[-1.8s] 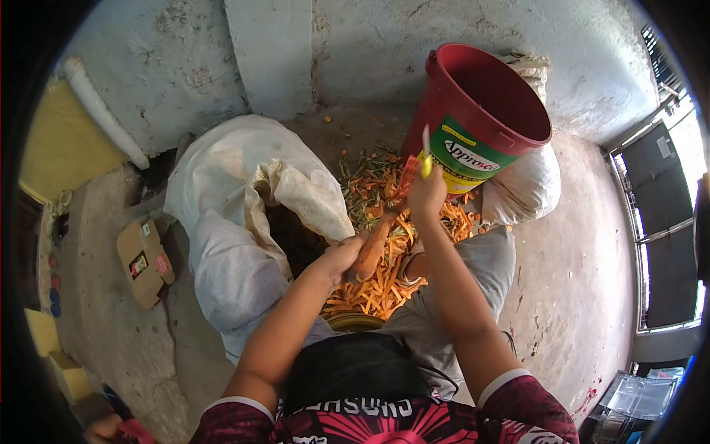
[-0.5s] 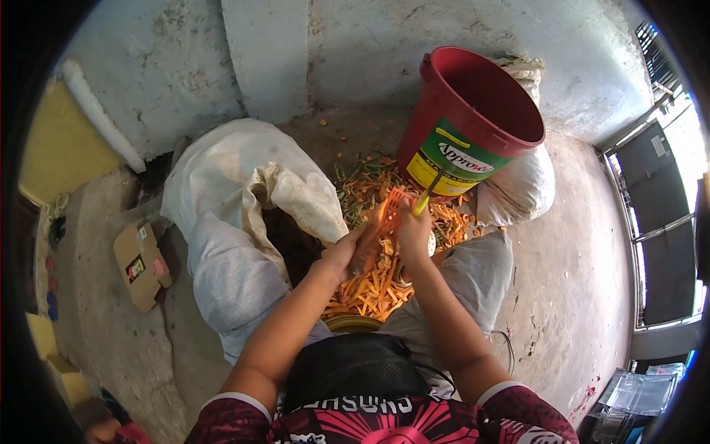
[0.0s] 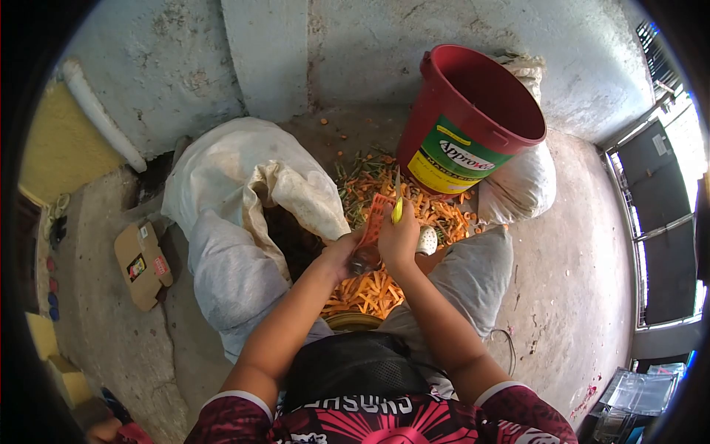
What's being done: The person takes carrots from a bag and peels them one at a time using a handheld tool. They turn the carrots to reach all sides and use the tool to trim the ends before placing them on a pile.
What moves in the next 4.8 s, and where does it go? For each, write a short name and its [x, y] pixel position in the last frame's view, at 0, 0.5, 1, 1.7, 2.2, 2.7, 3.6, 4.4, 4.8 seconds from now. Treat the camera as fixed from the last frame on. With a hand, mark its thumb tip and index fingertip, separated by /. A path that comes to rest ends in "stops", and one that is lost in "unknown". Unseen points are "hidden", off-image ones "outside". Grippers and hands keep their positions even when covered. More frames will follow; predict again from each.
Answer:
long slender carrot: [363, 253] [380, 244] [364, 244] [378, 251] [362, 241] [361, 254] [363, 246] [378, 250] [366, 234]
orange plastic peeler: [375, 221] [450, 176] [376, 215] [424, 182] [382, 207] [367, 222] [385, 201] [421, 181] [434, 179]
yellow-handled knife: [397, 198] [473, 156] [405, 197] [447, 159] [416, 188] [388, 199] [421, 185] [448, 160] [462, 168]
left hand: [367, 225]/[381, 234] [373, 236]/[382, 244] [361, 221]/[376, 231] [371, 240]/[380, 253] [360, 224]/[374, 232] [364, 225]/[377, 235] [364, 225]/[378, 236] [372, 240]/[382, 253] [371, 233]/[373, 234]
right hand: [386, 207]/[396, 199] [464, 163]/[470, 162] [388, 197]/[390, 192] [437, 171]/[445, 167] [399, 189]/[398, 187] [377, 209]/[386, 198] [394, 188]/[398, 185] [434, 165]/[444, 165] [446, 165]/[447, 167]

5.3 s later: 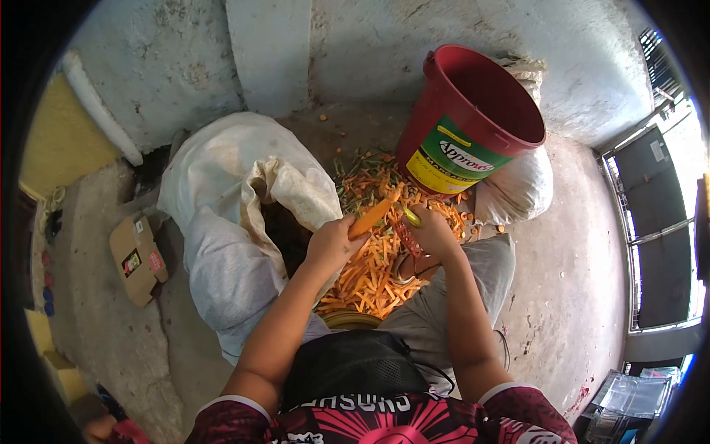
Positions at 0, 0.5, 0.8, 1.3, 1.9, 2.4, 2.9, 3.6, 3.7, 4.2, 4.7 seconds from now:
long slender carrot: [372, 216] [369, 210] [340, 212] [353, 232] [355, 236] [351, 234] [389, 272] [368, 236] [406, 195] hidden hidden
orange plastic peeler: [409, 240] [410, 252] [363, 263] [383, 252] [378, 263] [377, 267] [386, 257] [401, 241] [443, 206] [421, 170] [396, 180]
yellow-handled knife: [406, 211] [407, 226] [373, 234] [407, 209] [383, 231] [376, 239] [382, 233] [410, 199] [460, 180] [439, 142] [398, 158]
left hand: [366, 235]/[354, 227] [374, 229]/[363, 222] [348, 208]/[353, 208] [293, 209]/[353, 209] [356, 251]/[349, 238] [351, 248]/[345, 237] [380, 277]/[380, 259] [343, 240]/[341, 222] [335, 241]/[330, 226] [308, 273]/[302, 267] [272, 215]/[276, 218]
right hand: [406, 220]/[412, 218] [410, 239]/[414, 236] [361, 249]/[357, 252] [382, 230]/[374, 229] [377, 241]/[379, 230] [379, 250]/[380, 244] [381, 245]/[382, 242] [397, 221]/[391, 224] [448, 186]/[437, 192] [424, 146]/[416, 148] [393, 163]/[396, 168]

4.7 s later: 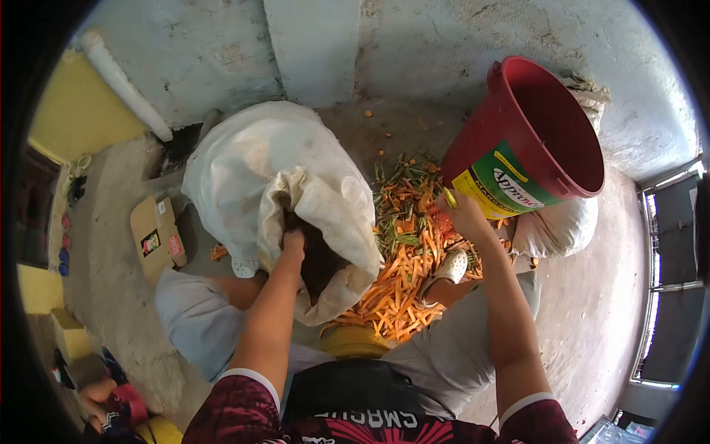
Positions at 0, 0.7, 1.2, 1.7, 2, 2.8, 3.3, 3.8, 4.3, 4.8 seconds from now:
thick carrot: hidden hidden hidden [318, 257] [289, 274] [398, 241] [396, 252] [399, 257] [399, 262] [407, 271]
orange plastic peeler: [440, 220] [437, 191] [443, 195] [447, 215] [451, 233] [440, 325] [435, 319] [447, 290] [442, 302] [437, 293]
yellow-handled knife: [447, 194] [456, 172] [458, 175] [461, 189] [467, 207] [410, 295] [401, 281] [455, 257] [442, 264] [436, 259]
left hand: [298, 223]/[303, 225] [316, 196]/[317, 201] [298, 199]/[302, 204] [317, 252]/[321, 266] [273, 299]/[295, 290] [405, 277]/[403, 255] [405, 285]/[402, 267] [397, 284]/[392, 269] [394, 283]/[381, 269] [407, 296]/[397, 276]
right hand: [440, 201]/[443, 205] [440, 177]/[440, 180] [446, 178]/[445, 179] [450, 196]/[449, 196] [457, 213]/[454, 215] [430, 305]/[434, 302] [423, 292]/[427, 287] [446, 267]/[453, 272] [432, 272]/[443, 276] [430, 267]/[443, 277]

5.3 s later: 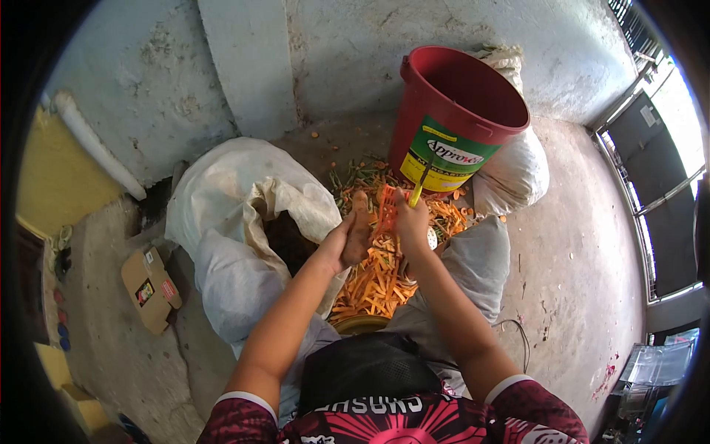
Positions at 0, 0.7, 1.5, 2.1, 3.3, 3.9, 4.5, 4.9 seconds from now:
thick carrot: [357, 230] [358, 247] [356, 236] [357, 251] [354, 229] [350, 226] [346, 223] [353, 247]
orange plastic peeler: [386, 211] [364, 220] [392, 192] [363, 222] [389, 201] [387, 208] [376, 216] [362, 219]
yellow-handled knife: [419, 188] [387, 190] [424, 174] [389, 201] [425, 177] [424, 184] [402, 194] [399, 200]
left hand: [353, 213]/[371, 221] [355, 222]/[371, 229] [355, 220]/[369, 230] [360, 229]/[375, 233] [348, 214]/[367, 222] [345, 212]/[365, 219] [340, 209]/[357, 216] [350, 219]/[367, 224]
right hand: [399, 189]/[394, 198] [379, 197]/[382, 205] [403, 176]/[402, 181] [374, 202]/[378, 204] [403, 179]/[399, 180] [399, 186]/[395, 189] [386, 193]/[386, 193] [378, 198]/[378, 199]

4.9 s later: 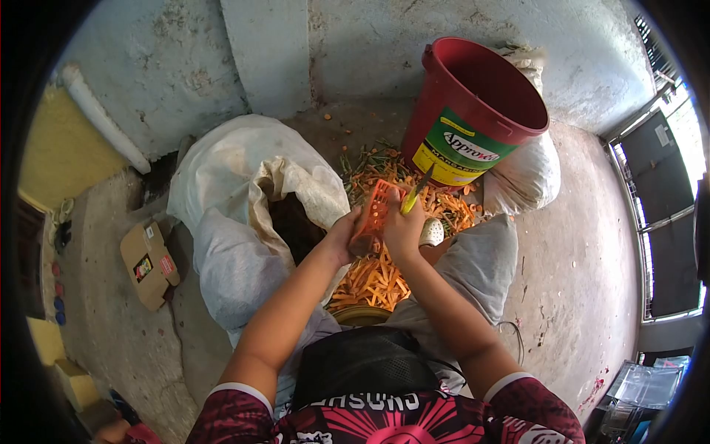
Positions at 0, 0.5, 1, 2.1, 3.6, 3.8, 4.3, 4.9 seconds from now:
orange plastic peeler: [375, 209] [402, 186] [397, 179] [396, 184] [364, 212] [367, 206] [423, 174] [368, 208]
yellow-handled knife: [416, 192] [430, 171] [433, 166] [432, 172] [391, 197] [393, 188] [454, 165] [391, 192]
left hand: [361, 207]/[379, 214] [372, 215]/[386, 227] [360, 201]/[377, 212] [358, 205]/[375, 214] [357, 205]/[374, 208] [365, 207]/[380, 215] [363, 209]/[378, 223] [363, 210]/[376, 213]
right hand: [394, 188]/[394, 189] [418, 171]/[420, 176] [408, 167]/[411, 166] [410, 171]/[411, 171] [376, 195]/[384, 186] [382, 194]/[390, 182] [438, 162]/[438, 164] [379, 196]/[390, 183]

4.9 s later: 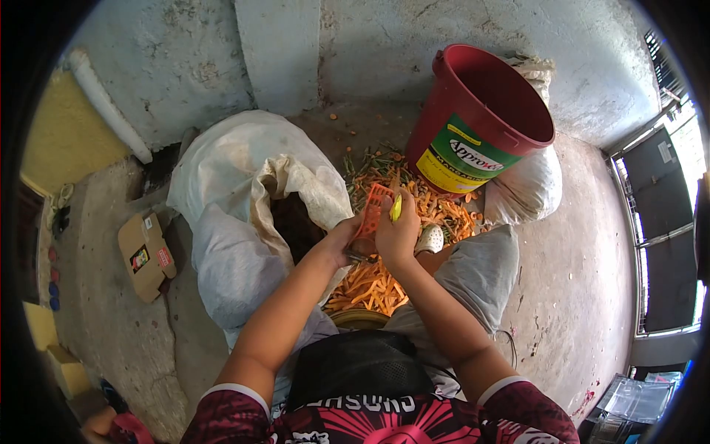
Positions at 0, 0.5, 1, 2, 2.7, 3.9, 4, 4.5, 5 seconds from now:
thick carrot: [364, 241] [372, 230] [364, 238] [363, 242] [373, 238] [378, 226] [378, 227] [397, 242] [369, 213]
orange plastic peeler: [374, 213] [453, 178] [377, 212] [379, 217] [443, 183] [393, 254] [393, 257] [392, 248] [391, 240]
yellow-handled knife: [397, 198] [484, 174] [407, 202] [402, 210] [474, 173] [395, 231] [394, 231] [404, 215] [414, 199]
left hand: [367, 214]/[380, 218] [375, 212]/[385, 228] [362, 205]/[381, 214] [369, 212]/[386, 218] [384, 236]/[385, 231] [375, 239]/[364, 227] [371, 235]/[362, 226] [409, 252]/[405, 232] [367, 224]/[365, 210]
right hand: [385, 201]/[397, 189] [471, 169]/[472, 171] [393, 198]/[400, 192] [391, 207]/[400, 196] [460, 170]/[459, 172] [396, 239]/[394, 231] [393, 239]/[394, 232] [368, 248]/[363, 240] [391, 219]/[385, 208]

